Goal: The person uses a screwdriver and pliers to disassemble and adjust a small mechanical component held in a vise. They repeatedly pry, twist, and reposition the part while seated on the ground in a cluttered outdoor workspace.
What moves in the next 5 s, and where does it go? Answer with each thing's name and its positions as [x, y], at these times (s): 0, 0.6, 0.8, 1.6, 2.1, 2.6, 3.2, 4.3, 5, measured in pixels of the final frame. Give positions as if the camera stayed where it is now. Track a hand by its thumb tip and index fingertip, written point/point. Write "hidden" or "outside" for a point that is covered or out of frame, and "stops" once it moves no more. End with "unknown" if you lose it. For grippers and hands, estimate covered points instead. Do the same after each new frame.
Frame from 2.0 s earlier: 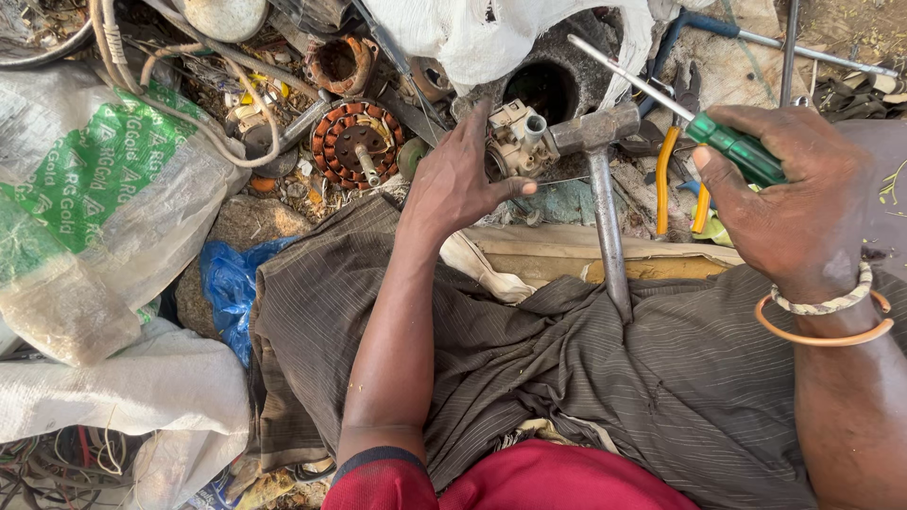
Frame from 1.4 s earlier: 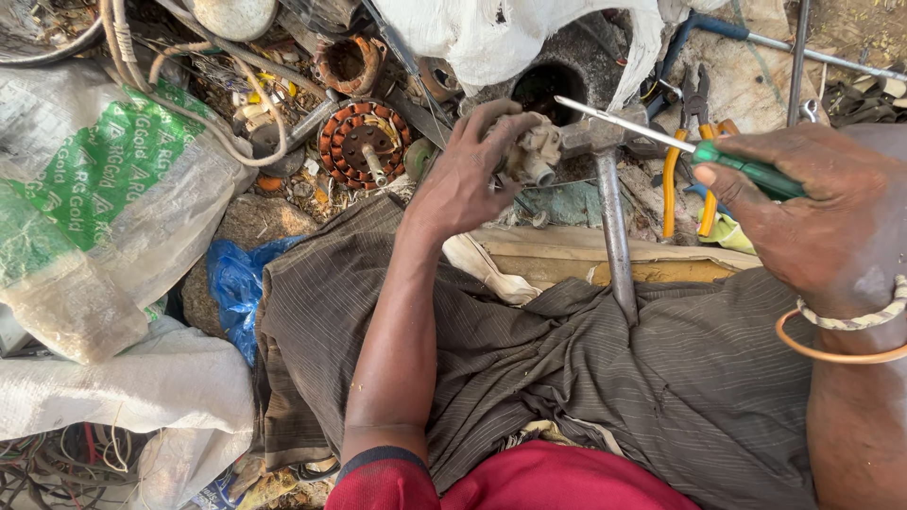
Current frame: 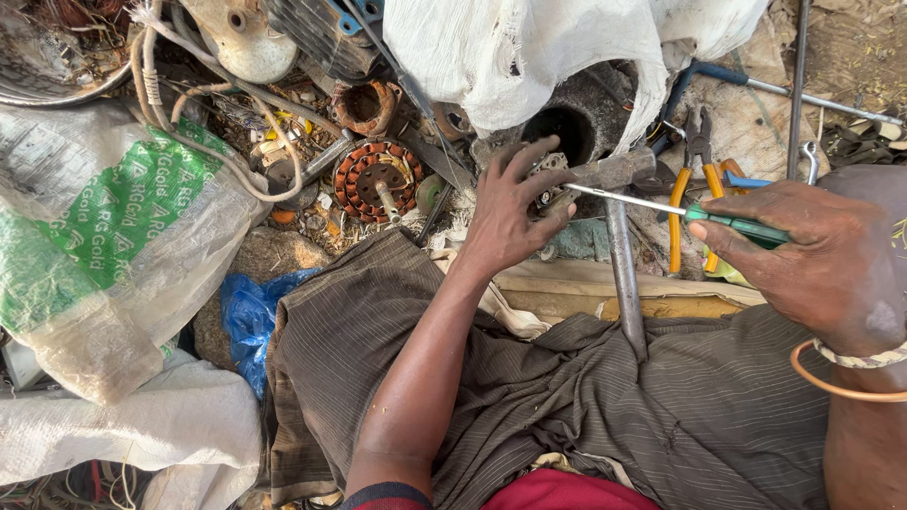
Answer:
green-handled screwdriver: [696, 214] [698, 202] [700, 197] [681, 172] [689, 182] [690, 183] [689, 179] [694, 154] [704, 151]
small grey metal carburetor: [546, 184] [548, 182] [549, 182] [551, 192] [557, 204] [559, 199] [554, 193] stops
left hand: [572, 213]/[568, 180] [577, 218]/[567, 184] [578, 218]/[569, 182] [568, 228]/[568, 154] [570, 241]/[573, 162] [582, 240]/[576, 159] [580, 212]/[567, 182] [580, 201]/[569, 184] [576, 200]/[569, 182]
right hand: [692, 227]/[713, 204] [708, 223]/[719, 196] [704, 207]/[708, 181] [707, 240]/[683, 204] [693, 195]/[656, 163] [704, 196]/[736, 133] [687, 183]/[714, 158] [639, 163]/[671, 134] [636, 158]/[674, 124]

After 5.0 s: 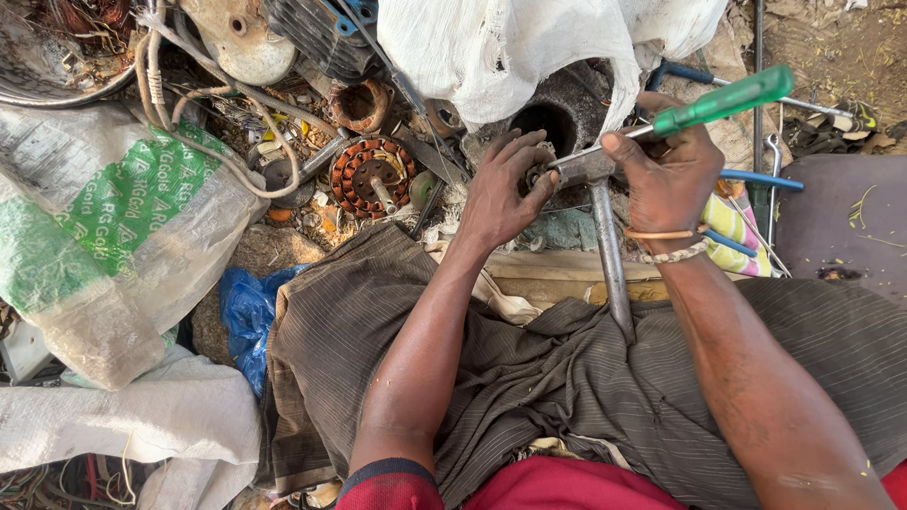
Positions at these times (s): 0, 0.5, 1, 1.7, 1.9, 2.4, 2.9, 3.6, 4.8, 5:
green-handled screwdriver: [667, 123] [670, 110] [699, 107] [709, 97] [751, 111] [708, 108] [687, 109] [740, 117] [631, 182] [631, 182]
small grey metal carburetor: [539, 171] [540, 169] [553, 176] [503, 215] [503, 215] [529, 174] [528, 163] [523, 163] [531, 173] [530, 168]
left hand: [554, 178]/[547, 164] [554, 177]/[549, 161] [557, 167]/[548, 161] [58, 269]/outside [456, 180]/[427, 145] [538, 216]/[520, 146] [540, 222]/[525, 142] [517, 214]/[530, 138] [546, 226]/[541, 148] [545, 226]/[539, 148]
right hand: [606, 133]/[640, 101] [620, 131]/[658, 91] [656, 123]/[692, 90] [680, 110]/[683, 95] [738, 100]/[729, 98] [778, 99]/[758, 79] [762, 88]/[730, 86] [699, 140]/[720, 124] [700, 168]/[721, 167] [683, 163]/[701, 163]

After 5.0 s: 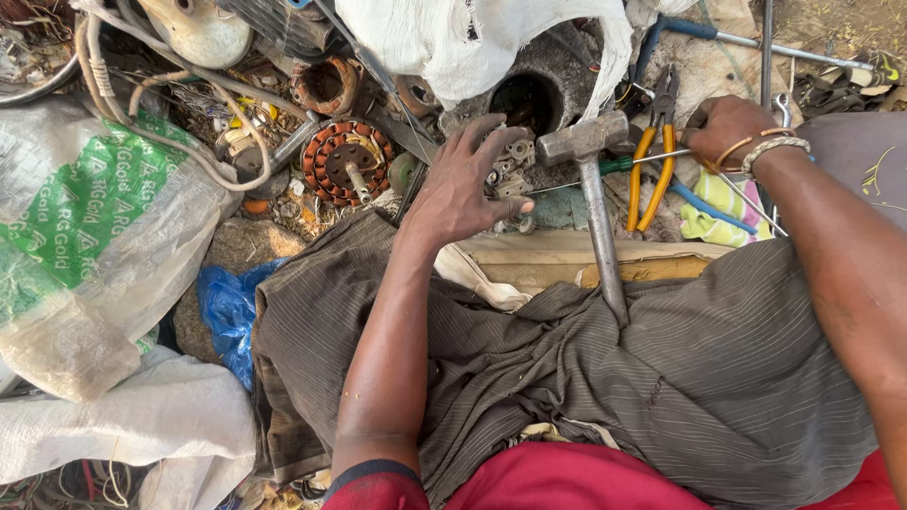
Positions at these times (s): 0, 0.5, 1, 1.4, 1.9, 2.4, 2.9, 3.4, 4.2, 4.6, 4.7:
amber-handled screwdriver: hidden hidden [760, 70] [642, 117] [627, 114] [602, 154] [582, 151] [624, 127] [609, 141] [610, 134] [611, 128]
left hand: [532, 222]/[522, 138] [530, 221]/[521, 141] [539, 216]/[539, 135] [539, 210]/[542, 156] [542, 208]/[536, 150] [541, 211]/[525, 120] [536, 202]/[526, 124] [540, 201]/[533, 127] [533, 202]/[540, 137] stops
right hand: [678, 139]/[697, 137] [769, 49]/[778, 51] outside [776, 39]/[723, 65] [756, 60]/[689, 99] [677, 112]/[626, 159] [679, 109]/[645, 167] [613, 100]/[606, 133] [619, 159]/[630, 121] [636, 165]/[630, 122] [634, 151]/[635, 105]

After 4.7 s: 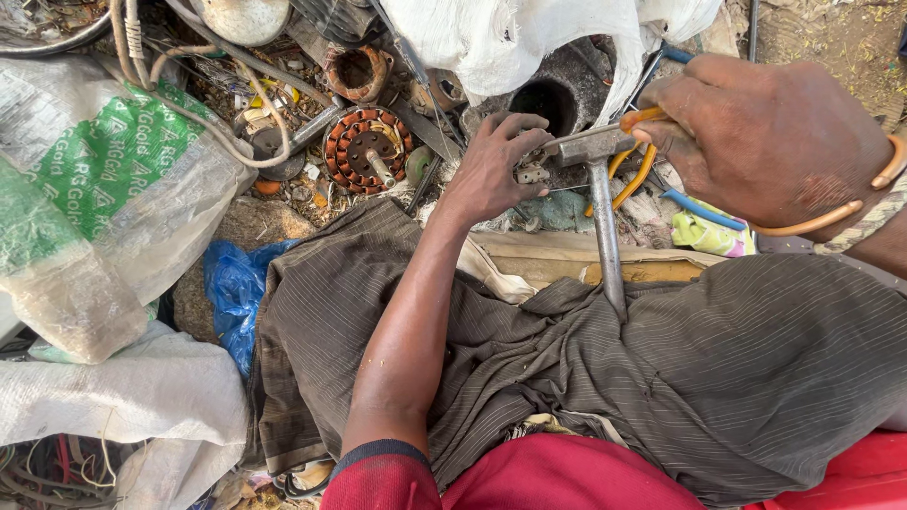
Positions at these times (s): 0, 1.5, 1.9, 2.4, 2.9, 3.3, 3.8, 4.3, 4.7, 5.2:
amber-handled screwdriver: [638, 119] [636, 97] [623, 107] [619, 107] [623, 115] [614, 127] [621, 116] [659, 98] [655, 106] [644, 107]
left hand: [542, 200]/[550, 140] [544, 204]/[556, 127] [542, 207]/[544, 123] [538, 201]/[545, 120] [538, 203]/[546, 122] [539, 203]/[546, 121] [541, 197]/[550, 150] [540, 198]/[551, 134] stops
right hand: [658, 140]/[661, 99] [644, 126]/[685, 86] [635, 124]/[646, 83] [642, 143]/[649, 91] [658, 132]/[645, 111] [650, 125]/[634, 101] [678, 136]/[645, 118] [639, 125]/[673, 84] [639, 115]/[702, 99] [643, 123]/[682, 83]

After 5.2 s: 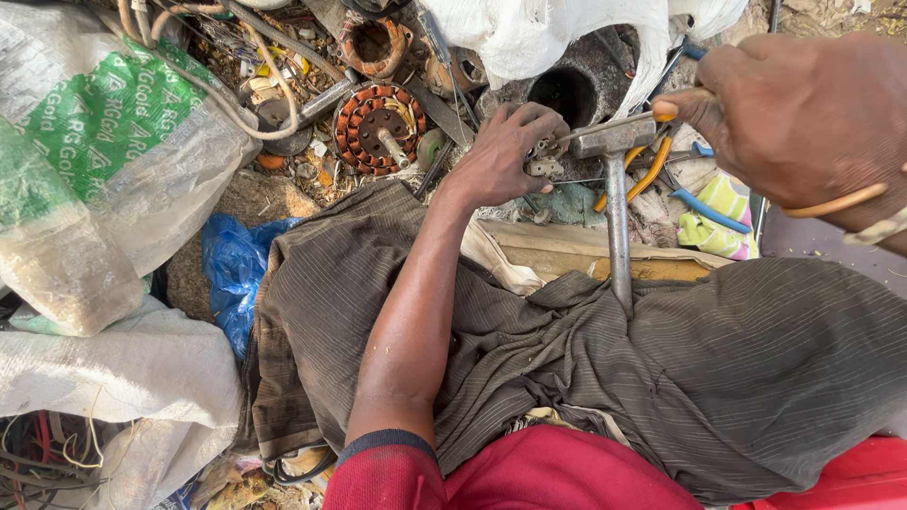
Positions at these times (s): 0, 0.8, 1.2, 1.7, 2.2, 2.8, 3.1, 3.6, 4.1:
amber-handled screwdriver: [670, 112] [655, 126] [654, 116] [650, 120] [668, 118] [669, 122] [664, 112] [734, 101] [820, 102]
small grey metal carburetor: [544, 156] [546, 155] [546, 155] [546, 155] [546, 150] [543, 150] [545, 157] [553, 174] [562, 187]
left hand: [548, 199]/[563, 135] [548, 197]/[565, 136] [549, 198]/[565, 135] [547, 195]/[564, 129] [569, 193]/[561, 123] [553, 173]/[552, 120] [527, 146]/[536, 126] [535, 163]/[528, 159] [555, 149]/[546, 149]
right hand: [668, 128]/[711, 92] [672, 156]/[663, 128] [681, 148]/[679, 85] [670, 149]/[672, 109] [608, 118]/[646, 104] [602, 134]/[628, 89] [612, 143]/[635, 101] [674, 111]/[711, 82] [738, 110]/[793, 79]

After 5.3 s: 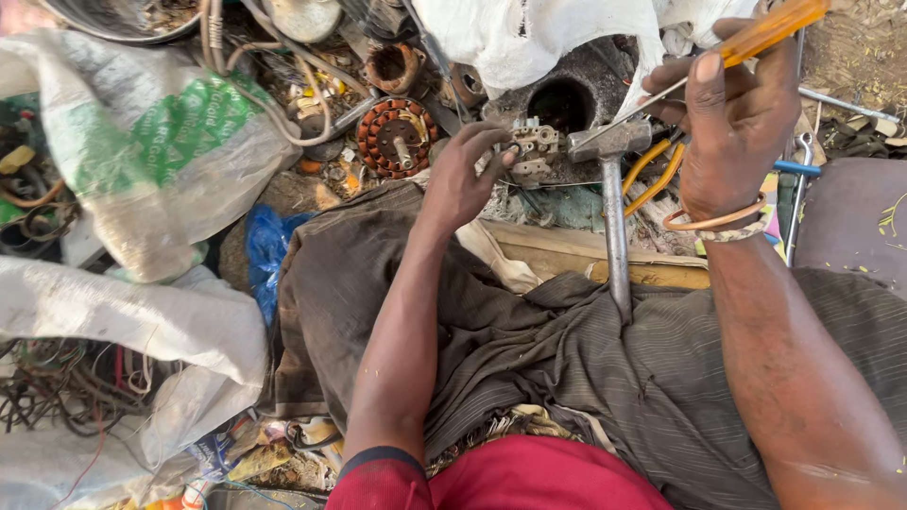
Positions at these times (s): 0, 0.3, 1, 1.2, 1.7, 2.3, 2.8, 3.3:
amber-handled screwdriver: [728, 54] [682, 35] [580, 115] [578, 121] [576, 123] [578, 122] [579, 118] [630, 76]
small grey metal carburetor: [531, 150] [536, 139] [534, 129] [533, 130] [525, 129] [530, 131] [536, 126] [541, 130]
left hand: [517, 154]/[513, 132] [516, 153]/[522, 129] [516, 153]/[519, 98] [524, 187]/[504, 97] [521, 170]/[513, 91] [516, 121]/[514, 99] [525, 137]/[517, 92] [535, 181]/[539, 97]
right hand: [716, 65]/[739, 32] [664, 48]/[679, 49] [549, 143]/[567, 89] [556, 135]/[563, 106] [556, 145]/[565, 114] [548, 131]/[561, 106] [548, 128]/[565, 97] [597, 93]/[617, 71]

